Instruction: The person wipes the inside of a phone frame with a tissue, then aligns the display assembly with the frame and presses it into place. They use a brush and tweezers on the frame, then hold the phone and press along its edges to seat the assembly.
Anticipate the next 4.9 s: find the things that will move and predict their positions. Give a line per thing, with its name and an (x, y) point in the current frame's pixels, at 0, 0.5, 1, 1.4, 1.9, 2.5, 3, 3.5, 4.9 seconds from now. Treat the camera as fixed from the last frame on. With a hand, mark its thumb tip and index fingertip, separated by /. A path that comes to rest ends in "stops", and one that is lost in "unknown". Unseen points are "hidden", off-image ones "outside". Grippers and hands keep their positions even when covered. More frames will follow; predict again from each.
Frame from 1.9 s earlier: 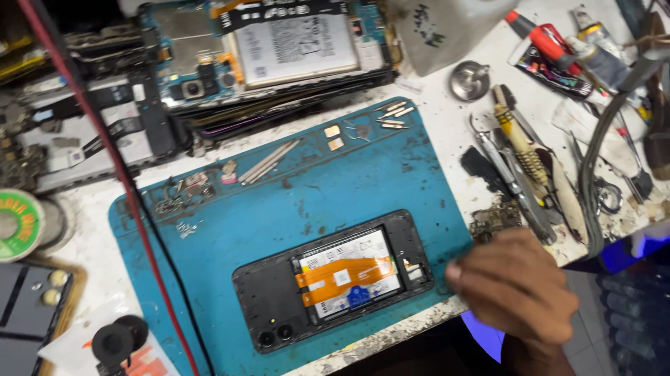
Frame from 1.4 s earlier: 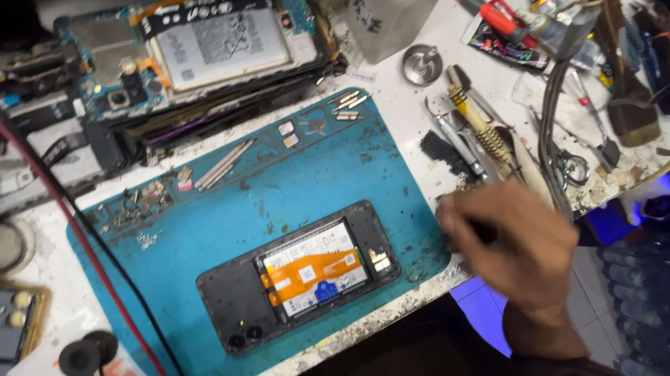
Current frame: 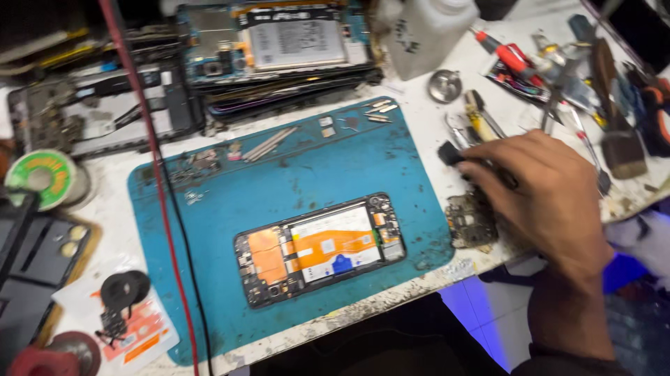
black phone frame with camera holes: hidden hidden (32, 235) outside outside hidden hidden hidden hidden
small black speaker cover: (466, 162) (472, 152) (439, 212) (449, 288) (459, 249) (387, 241) (381, 241) (377, 238) (374, 236)
right hand: (473, 175)/(478, 156) (467, 150)/(475, 142) (459, 215)/(445, 195) (445, 289)/(439, 268) (469, 247)/(479, 220) (403, 241)/(391, 208) (400, 242)/(397, 209) (387, 254)/(380, 207) (394, 240)/(379, 217)

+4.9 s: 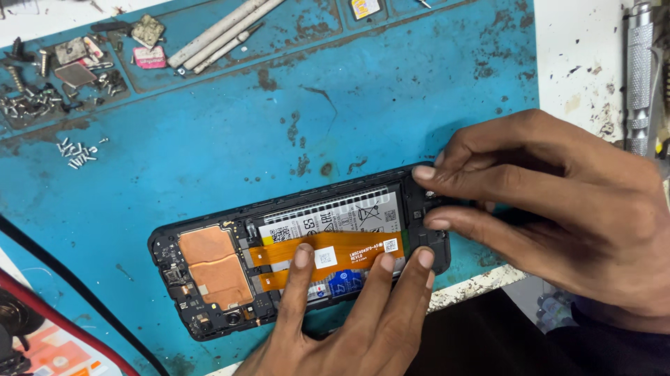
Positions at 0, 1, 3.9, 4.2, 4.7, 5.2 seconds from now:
left hand: (401, 310)/(411, 270) (421, 324)/(416, 263) unknown
right hand: (448, 217)/(433, 182) (487, 299)/(461, 256) (466, 227)/(446, 186) (483, 251)/(453, 189) (481, 256)/(444, 223) (473, 306)/(449, 281)

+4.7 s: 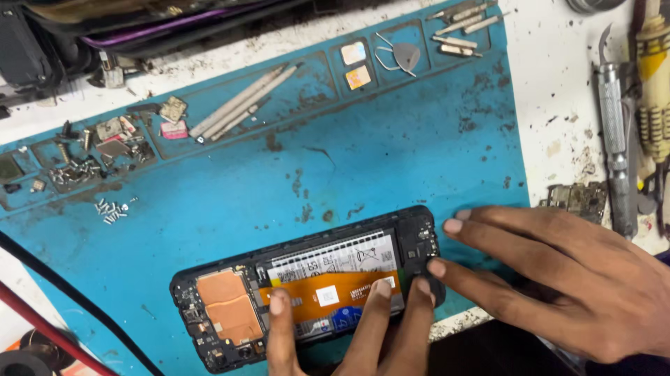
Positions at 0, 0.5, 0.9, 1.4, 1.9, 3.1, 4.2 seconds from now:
black phone frame with camera holes: hidden hidden hidden hidden outside hidden (366, 328)
left hand: (412, 305)/(411, 295) (411, 325)/(417, 300) (275, 375)/(236, 375) unknown
right hand: (479, 291)/(441, 261) (474, 338)/(449, 314) (453, 313)/(426, 298) (445, 303)/(434, 288) (468, 268)/(437, 244) (526, 291)/(577, 287) (436, 299)/(440, 297)

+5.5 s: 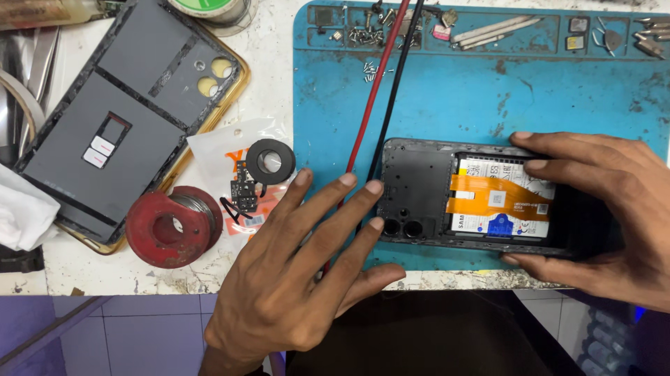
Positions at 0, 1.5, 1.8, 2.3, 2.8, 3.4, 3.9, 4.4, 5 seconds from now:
phone display assembly with battery and orange flex cable: (487, 198) (487, 198) (487, 198) (487, 198) (493, 199) (528, 218) outside outside (668, 346)
black phone frame with camera holes: (492, 198) (467, 203) (467, 205) (453, 213) (472, 207) (498, 220) (587, 318) (606, 316) (580, 309)
left hand: (398, 275)/(370, 229) (406, 261)/(403, 147) (409, 257)/(400, 145) (373, 266)/(362, 157) (411, 256)/(401, 146) (447, 299)/(441, 170) outside/(669, 307) (631, 375)/(623, 327) (584, 362)/(575, 319)
right hand: (517, 261)/(541, 165) (554, 275)/(581, 163) (553, 282)/(582, 166) (550, 286)/(574, 176) (532, 287)/(563, 175) (477, 287)/(484, 242) (596, 339)/(616, 273) outside (643, 366)/(668, 273)

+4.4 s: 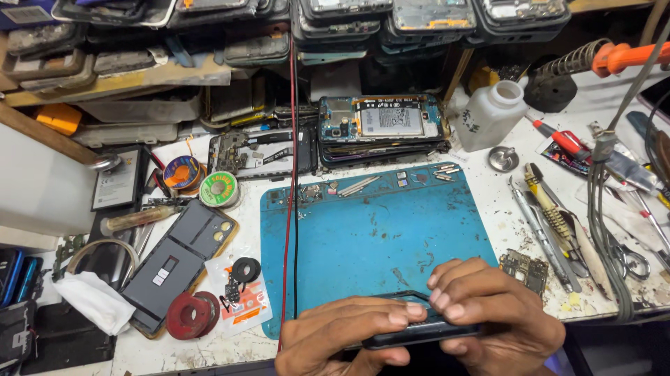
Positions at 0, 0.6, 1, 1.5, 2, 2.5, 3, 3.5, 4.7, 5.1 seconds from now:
phone display assembly with battery and orange flex cable: (421, 322) (411, 320) (329, 334) (323, 317) (320, 333) (322, 338) (335, 356) (344, 357) (398, 315) (390, 315)
black phone frame with camera holes: (421, 327) (411, 327) (327, 342) (325, 321) (323, 342) (324, 347) (336, 364) (344, 364) (399, 317) (391, 317)
left hand: (408, 346)/(396, 317) (388, 346)/(382, 321) (349, 357)/(308, 318) (340, 369)/(321, 347) outside/(298, 339) outside/(270, 360) outside outside (393, 375)/(394, 362) (368, 370)/(359, 355)
right hand: (451, 343)/(454, 306) (441, 353)/(441, 292) (372, 342)/(372, 309) (337, 345)/(343, 314) (348, 337)/(348, 306) (363, 339)/(360, 308) (385, 368)/(388, 331) (398, 373)/(411, 314) (458, 373)/(451, 341) (437, 361)/(432, 330)

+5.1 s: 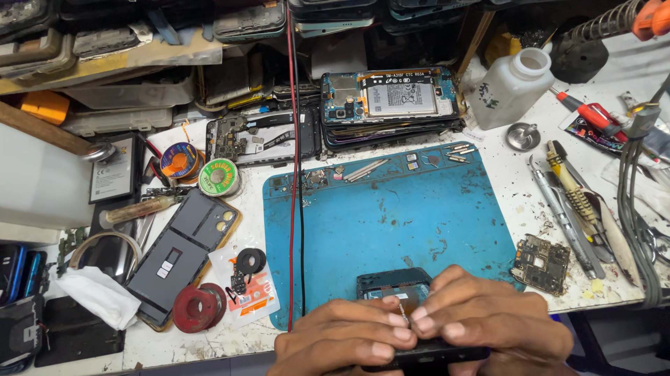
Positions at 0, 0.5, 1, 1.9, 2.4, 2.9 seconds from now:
phone display assembly with battery and orange flex cable: (406, 311) (348, 314) (345, 312) (349, 326) (343, 324) (341, 332)
black phone frame with camera holes: (406, 311) (348, 314) (345, 312) (349, 331) (344, 329) (341, 336)
left hand: (383, 365)/(373, 350) (376, 365)/(375, 355) outside/(350, 363) outside/(298, 333) (350, 357)/(327, 338) (352, 362)/(330, 347)
right hand: (457, 359)/(452, 327) (392, 360)/(380, 336) (370, 350)/(370, 325) (380, 329)/(381, 302) (367, 338)/(367, 316) (369, 343)/(367, 322)

